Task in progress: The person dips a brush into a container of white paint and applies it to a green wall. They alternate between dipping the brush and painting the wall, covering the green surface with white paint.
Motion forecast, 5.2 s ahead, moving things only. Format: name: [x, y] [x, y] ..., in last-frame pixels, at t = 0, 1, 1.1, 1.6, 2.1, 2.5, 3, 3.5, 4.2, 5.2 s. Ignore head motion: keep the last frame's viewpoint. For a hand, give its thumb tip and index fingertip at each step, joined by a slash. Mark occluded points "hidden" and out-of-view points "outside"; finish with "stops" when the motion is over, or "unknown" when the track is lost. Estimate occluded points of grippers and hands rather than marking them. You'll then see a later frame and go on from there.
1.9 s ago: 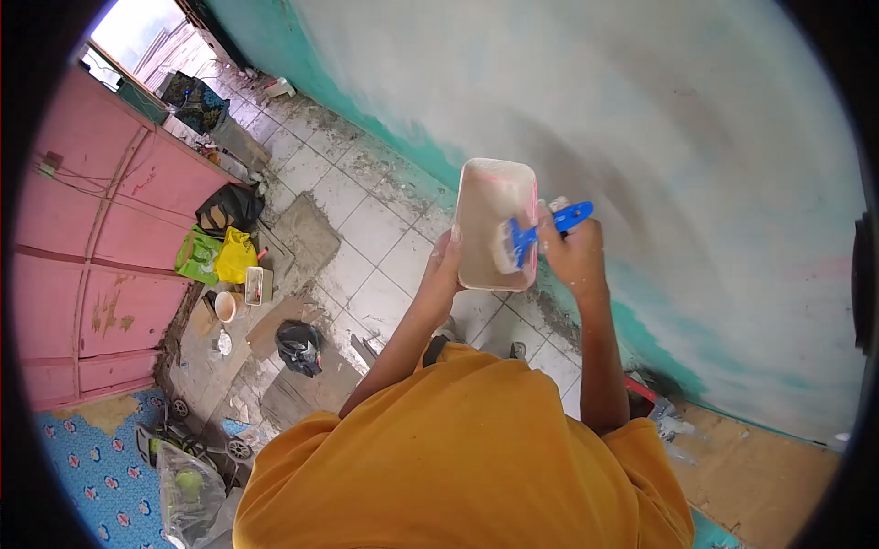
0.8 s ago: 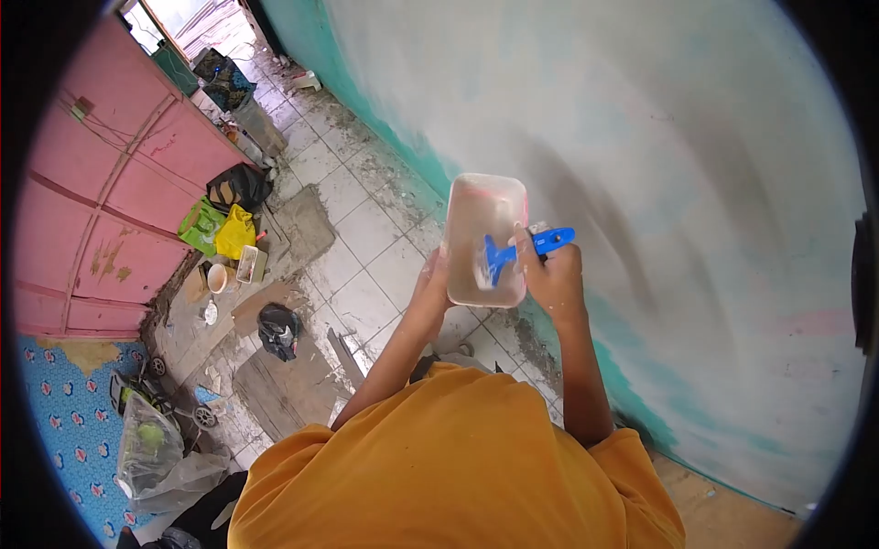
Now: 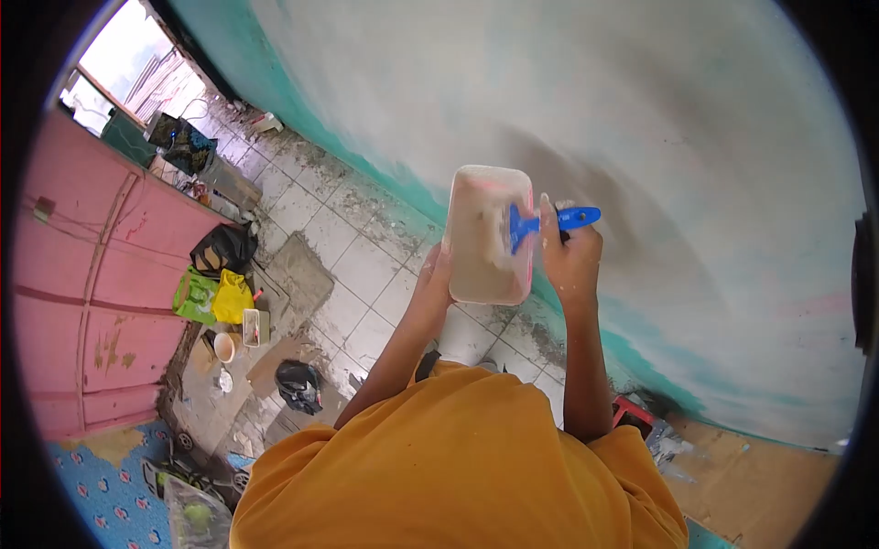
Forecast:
pink rectangular plastic paint container: [490, 235] [460, 210] [455, 207] [491, 240] [569, 299] [603, 333] [620, 319] [655, 340] [697, 404] [721, 405]
blue-handled paintbrush: [536, 224] [491, 182] [469, 207] [533, 220] [622, 283] [651, 333] [679, 358] [705, 383] [747, 422] [759, 419]
left hand: [440, 241]/[460, 236] [413, 207]/[433, 208] [412, 206]/[435, 209] [444, 233]/[464, 234] [537, 309]/[536, 292] [572, 345]/[565, 325] [602, 331]/[586, 314] [645, 345]/[624, 324] [691, 412]/[675, 387] [722, 407]/[709, 390]
right hand: [542, 212]/[543, 225] [498, 176]/[500, 193] [478, 191]/[484, 204] [540, 215]/[543, 230] [637, 276]/[630, 293] [670, 322]/[659, 332] [693, 347]/[689, 356] [721, 379]/[706, 384] [759, 420]/[749, 420] [763, 428]/[761, 422]

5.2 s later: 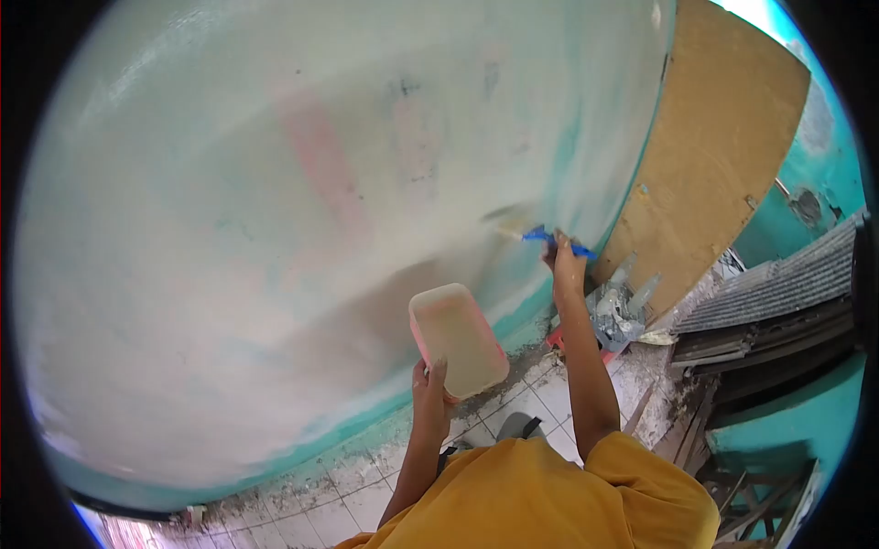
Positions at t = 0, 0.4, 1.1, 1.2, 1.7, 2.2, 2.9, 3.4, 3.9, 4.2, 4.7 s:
pink rectangular plastic paint container: [459, 340] [464, 316] [481, 310] [479, 310] [445, 339] [416, 353] [407, 339] [426, 309] [440, 312] [447, 313] [464, 320]
blue-handled paintbrush: [544, 236] [569, 122] [566, 65] [562, 119] [549, 86] [526, 214] [516, 186] [499, 314] [524, 309] [539, 287] [497, 288]
left hand: [440, 359]/[438, 352] [447, 333]/[446, 329] [461, 322]/[477, 317] [458, 324]/[475, 320] [421, 348]/[441, 341] [392, 362]/[412, 354] [394, 359]/[407, 344] [418, 330]/[419, 310] [449, 340]/[433, 321] [461, 337]/[449, 319] [439, 339]/[445, 331]
right hand: [560, 228]/[552, 229] [586, 125]/[574, 123] [587, 68]/[570, 68] [580, 120]/[566, 117] [567, 79]/[554, 83] [542, 204]/[531, 205] [534, 183]/[523, 183] [515, 293]/[502, 300] [535, 295]/[529, 298] [555, 270]/[546, 273] [492, 269]/[496, 280]

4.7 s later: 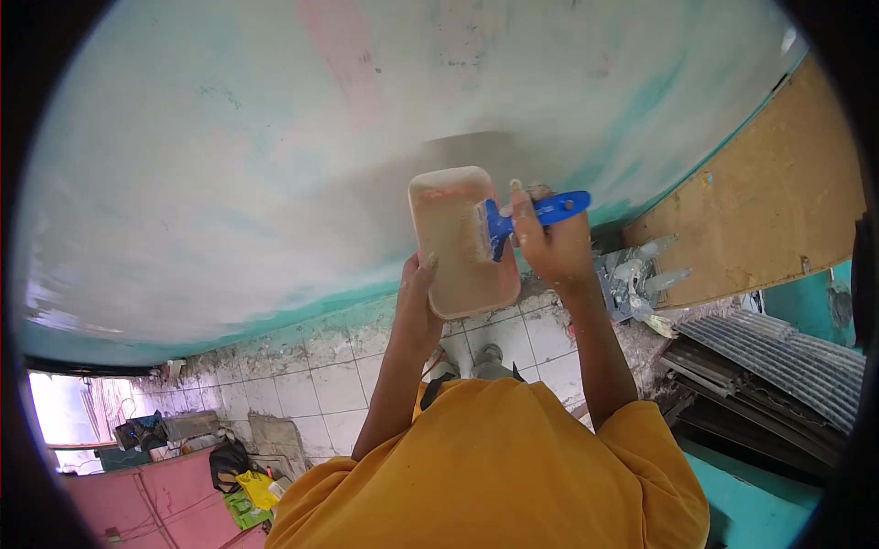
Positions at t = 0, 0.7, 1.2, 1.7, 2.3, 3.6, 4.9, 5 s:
pink rectangular plastic paint container: [463, 243] [499, 260] [512, 269] [524, 269] [485, 266] [415, 277] [387, 277] [388, 279]
blue-handled paintbrush: [512, 222] [531, 227] [593, 232] [634, 214] [620, 39] [604, 4] [518, 160] [511, 170]
left hand: [425, 258]/[439, 247] [464, 278]/[466, 263] [481, 289]/[476, 275] [494, 290]/[491, 274] [452, 289]/[458, 274] [381, 287]/[413, 279] [354, 289]/[377, 277] [353, 287]/[377, 277]
right hand: [513, 199]/[514, 212] [526, 207]/[537, 221] [608, 200]/[597, 223] [658, 195]/[640, 207] [643, 48]/[629, 48] [634, 4]/[612, 1] [535, 156]/[519, 153] [528, 162]/[512, 166]

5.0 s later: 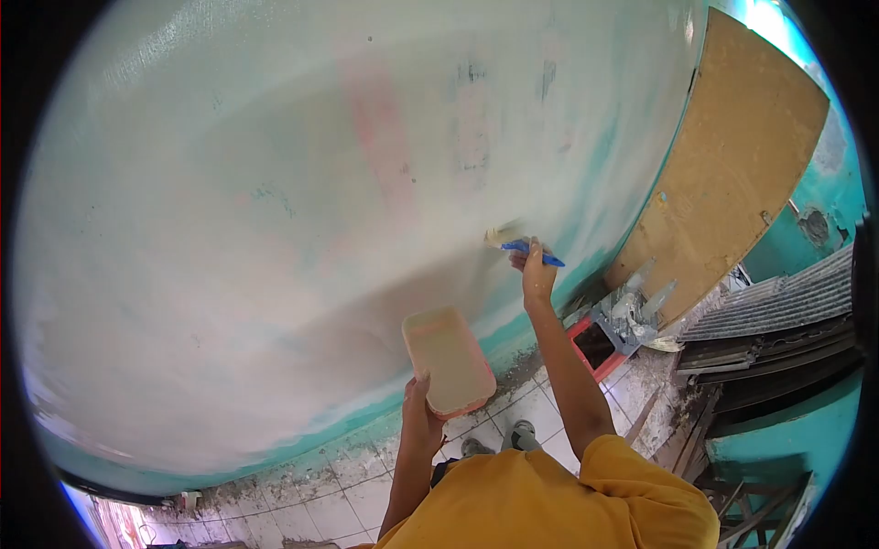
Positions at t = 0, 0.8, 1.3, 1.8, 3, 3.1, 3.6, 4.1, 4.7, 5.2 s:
pink rectangular plastic paint container: [449, 362] [440, 359] [438, 361] [435, 358] [450, 368] [447, 368] [453, 371] [478, 369] [483, 393] [475, 393]
blue-handled paintbrush: [522, 247] [515, 249] [510, 124] [505, 282] [478, 345] [491, 335] [538, 323] [555, 313] [501, 153] [498, 172]
left hand: [423, 375]/[435, 365] [414, 372]/[430, 364] [412, 374]/[427, 365] [412, 379]/[420, 364] [433, 395]/[426, 372] [431, 395]/[425, 371] [436, 397]/[432, 376] [463, 397]/[457, 377] [475, 428]/[462, 406] [462, 424]/[458, 403]
right hand: [534, 237]/[521, 244] [529, 244]/[518, 246] [526, 123]/[511, 118] [517, 267]/[508, 276] [466, 334]/[477, 344] [484, 318]/[487, 333] [553, 299]/[547, 311] [571, 300]/[562, 307] [505, 160]/[498, 158] [500, 162]/[504, 179]

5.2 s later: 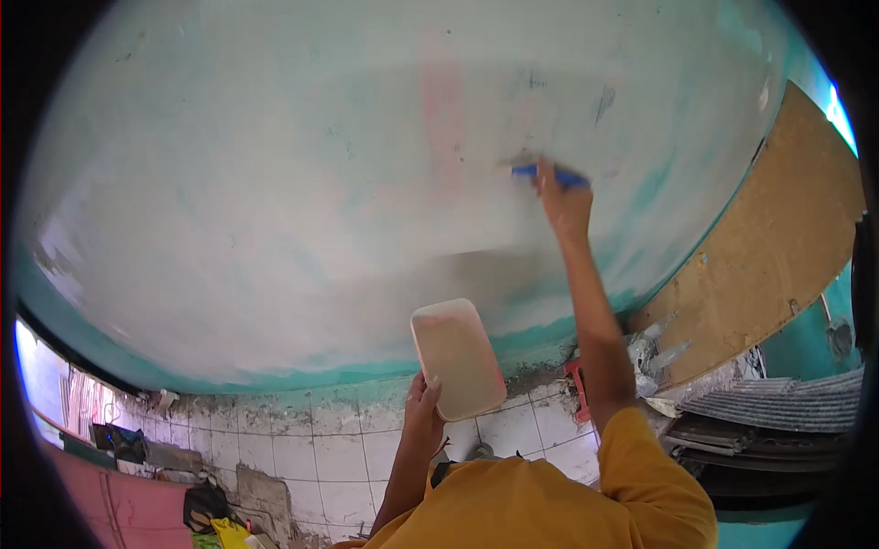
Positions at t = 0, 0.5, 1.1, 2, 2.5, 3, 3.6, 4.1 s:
pink rectangular plastic paint container: [457, 360] [427, 349] [384, 342] [377, 332] [372, 329] [367, 329] [353, 322] [352, 332]
blue-handled paintbrush: [536, 172] [536, 190] [524, 86] [472, 77] [459, 213] [460, 179] [441, 61] [453, 302]
left hand: [435, 380]/[440, 366] [400, 363]/[411, 353] [356, 350]/[372, 342] [346, 340]/[366, 334] [342, 337]/[361, 333] [336, 336]/[356, 330] [325, 332]/[346, 325] [324, 342]/[342, 335]
right hand: [539, 163]/[540, 179] [545, 188]/[537, 185] [527, 89]/[528, 90] [477, 71]/[479, 74] [466, 203]/[460, 217] [466, 178]/[465, 175] [439, 63]/[445, 74] [459, 300]/[457, 296]

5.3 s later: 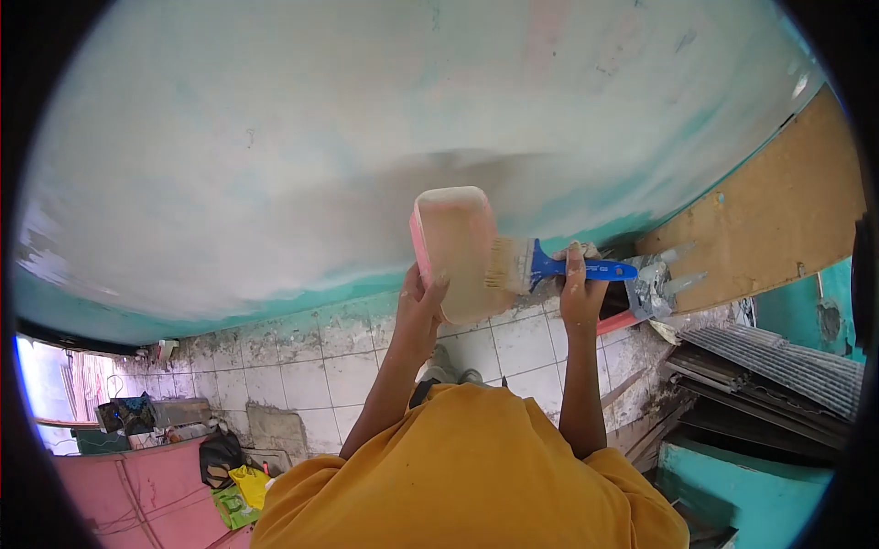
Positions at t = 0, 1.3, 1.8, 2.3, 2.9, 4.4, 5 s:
pink rectangular plastic paint container: [460, 255] [328, 265] [302, 270] [295, 264] [307, 262] [302, 275] [301, 272]
blue-handled paintbrush: [555, 268] [487, 48] [457, 140] [461, 7] outside [439, 202] [433, 186]
left hand: [443, 277]/[438, 258] [299, 285]/[316, 267] [274, 285]/[294, 272] [268, 278]/[287, 266] [279, 273]/[299, 263] [275, 287]/[293, 276] [271, 284]/[290, 274]
right hand: [571, 248]/[566, 258] [509, 51]/[504, 50] [470, 133]/[465, 144] [474, 4]/[476, 8] outside [453, 196]/[445, 196] [441, 185]/[444, 181]

